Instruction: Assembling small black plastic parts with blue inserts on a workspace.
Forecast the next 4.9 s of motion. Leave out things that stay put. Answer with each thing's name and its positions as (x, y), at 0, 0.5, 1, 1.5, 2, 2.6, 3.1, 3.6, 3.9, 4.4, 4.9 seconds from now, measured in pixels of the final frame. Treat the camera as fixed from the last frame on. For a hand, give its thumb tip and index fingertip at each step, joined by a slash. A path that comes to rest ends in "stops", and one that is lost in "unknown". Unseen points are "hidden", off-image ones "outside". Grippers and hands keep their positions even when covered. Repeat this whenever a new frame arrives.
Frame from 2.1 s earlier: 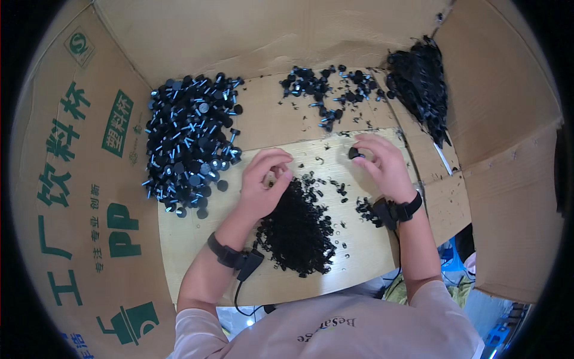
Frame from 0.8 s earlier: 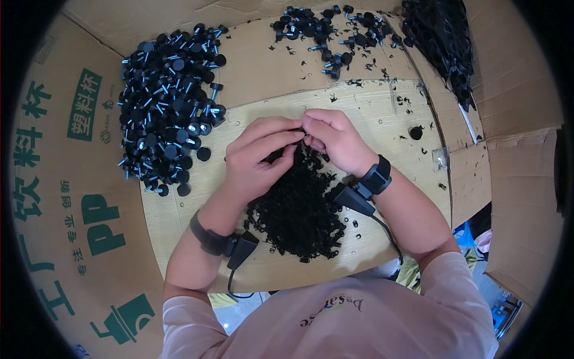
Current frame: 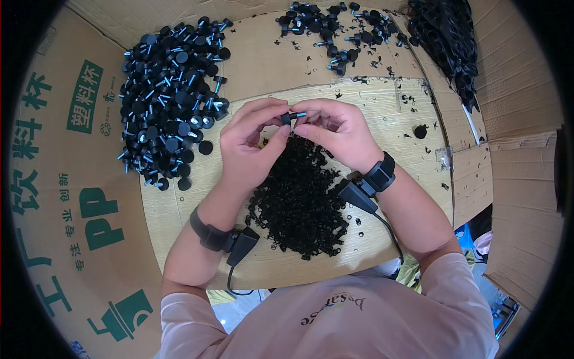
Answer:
black knob with blue threaded stud: (290, 118) (301, 128) (272, 100) (279, 103) (295, 113) (306, 119) (241, 81) hidden hidden hidden hidden
black knob with blue threaded stud: (421, 132) (421, 132) (421, 132) (421, 132) (421, 132) (421, 132) (421, 132) (421, 132) (421, 132) (391, 119) (291, 133)
left hand: (285, 128)/(284, 105) (296, 136)/(298, 115) (271, 110)/(265, 91) (278, 115)/(272, 92) (290, 112)/(294, 103) (307, 128)/(307, 114) (245, 89)/(236, 75) (177, 84)/(169, 74) (176, 132)/(172, 124) (260, 132)/(261, 119) (287, 139)/(286, 123)
right hand: (299, 130)/(293, 112) (311, 115)/(306, 121) (489, 71)/(479, 66) (344, 107)/(343, 87) (307, 122)/(296, 104) (316, 115)/(319, 113) (346, 142)/(339, 140) (271, 224)/(271, 218) (430, 131)/(424, 114) (393, 127)/(392, 109) (307, 121)/(300, 119)

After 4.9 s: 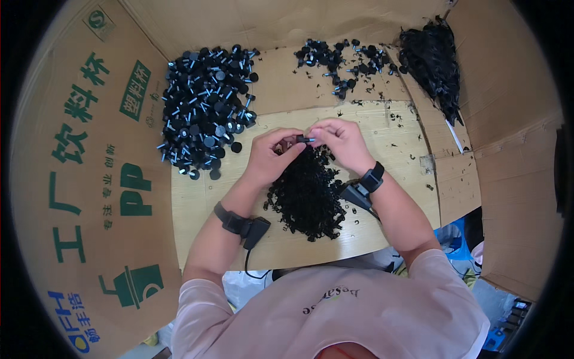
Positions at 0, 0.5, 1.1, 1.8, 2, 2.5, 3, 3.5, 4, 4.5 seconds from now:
left hand: (300, 145)/(300, 133) (296, 138)/(300, 133) (298, 140)/(298, 132) (300, 144)/(299, 135) (300, 145)/(299, 135) (299, 149)/(299, 135) (306, 155)/(305, 138) stops
right hand: (315, 132)/(310, 130) (318, 144)/(309, 130) (313, 148)/(306, 139) (312, 147)/(306, 136) (312, 147)/(305, 139) (313, 149)/(307, 144) (315, 146)/(309, 144) (317, 138)/(310, 136) (314, 147)/(306, 138) (317, 140)/(311, 139)

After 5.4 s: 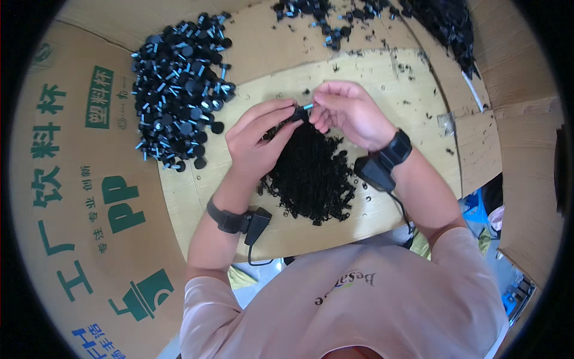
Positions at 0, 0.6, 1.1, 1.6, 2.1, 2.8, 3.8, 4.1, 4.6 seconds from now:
black knob with blue threaded stud: (301, 112) (283, 120) (305, 173) (340, 199) (338, 207) (334, 187) (309, 170) (318, 196) (193, 103)
left hand: (292, 123)/(290, 110) (286, 130)/(271, 114) (302, 172)/(297, 159) (334, 209)/(338, 204) (332, 215)/(333, 206) (333, 198)/(324, 178) (319, 193)/(293, 152) (318, 206)/(309, 176) (200, 101)/(190, 91)
right hand: (317, 97)/(311, 104) (414, 111)/(410, 102) (323, 180)/(317, 169) (345, 180)/(338, 184) (380, 180)/(370, 178) (482, 131)/(477, 124) (342, 196)/(347, 193) (424, 122)/(420, 120) (312, 200)/(305, 195)

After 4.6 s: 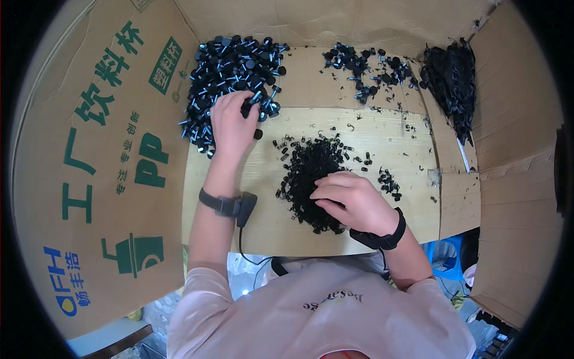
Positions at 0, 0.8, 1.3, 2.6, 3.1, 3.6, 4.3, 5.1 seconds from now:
black knob with blue threaded stud: (373, 90) (373, 94) (315, 121) (322, 123) (322, 129) (326, 133) (320, 131) (320, 124)
left hand: (255, 105)/(250, 95) (304, 125)/(309, 116) (320, 130)/(318, 115) (320, 135)/(318, 115) (319, 138)/(321, 123) (318, 141)/(326, 130) (316, 137)/(321, 123) (315, 132)/(314, 118)
right hand: (323, 204)/(319, 198) (374, 99)/(374, 91) (324, 133)/(324, 121) (329, 132)/(327, 121) (327, 136)/(328, 132) (328, 133)/(326, 130) (326, 133)/(324, 129) (330, 129)/(327, 134)

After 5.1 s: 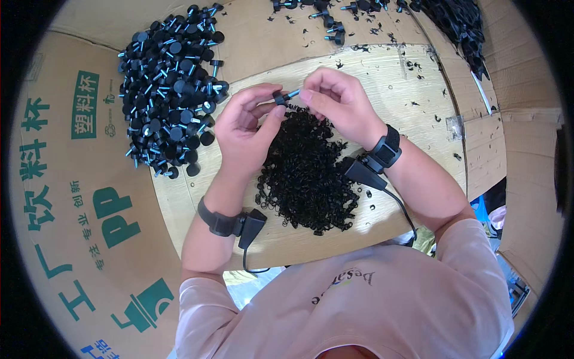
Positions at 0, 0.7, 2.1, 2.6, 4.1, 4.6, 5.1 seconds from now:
black knob with blue threaded stud: (283, 97) (288, 103) (294, 107) (295, 111) (297, 106) (281, 94) (284, 102)
left hand: (280, 109)/(272, 91) (280, 104)/(279, 92) (294, 115)/(294, 100) (292, 116)/(293, 103) (289, 119)/(292, 102) (277, 106)/(269, 85) (271, 99)/(277, 89)
right hand: (300, 97)/(300, 104) (299, 108)/(292, 99) (303, 103)/(297, 101) (300, 104)/(295, 105) (305, 93)/(297, 97) (299, 103)/(294, 101) (298, 105)/(289, 96)

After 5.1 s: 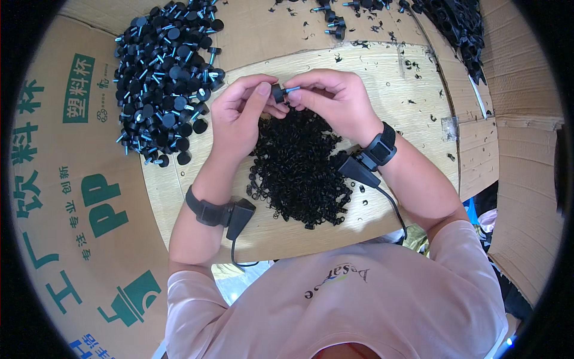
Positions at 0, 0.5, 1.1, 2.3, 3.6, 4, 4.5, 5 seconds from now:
black knob with blue threaded stud: (281, 92) (282, 90) (291, 96) (285, 98) (284, 94) (272, 83) (273, 83) (259, 79)
left hand: (268, 89)/(275, 79) (278, 97)/(276, 80) (286, 104)/(288, 87) (278, 108)/(287, 94) (280, 106)/(278, 93) (273, 95)/(271, 83) (274, 98)/(264, 77) (253, 83)/(252, 67)
right hand: (295, 96)/(286, 86) (294, 96)/(287, 84) (299, 97)/(298, 96) (296, 93)/(290, 100) (328, 57)/(319, 58) (289, 97)/(289, 91) (308, 84)/(307, 87) (334, 67)/(337, 74)

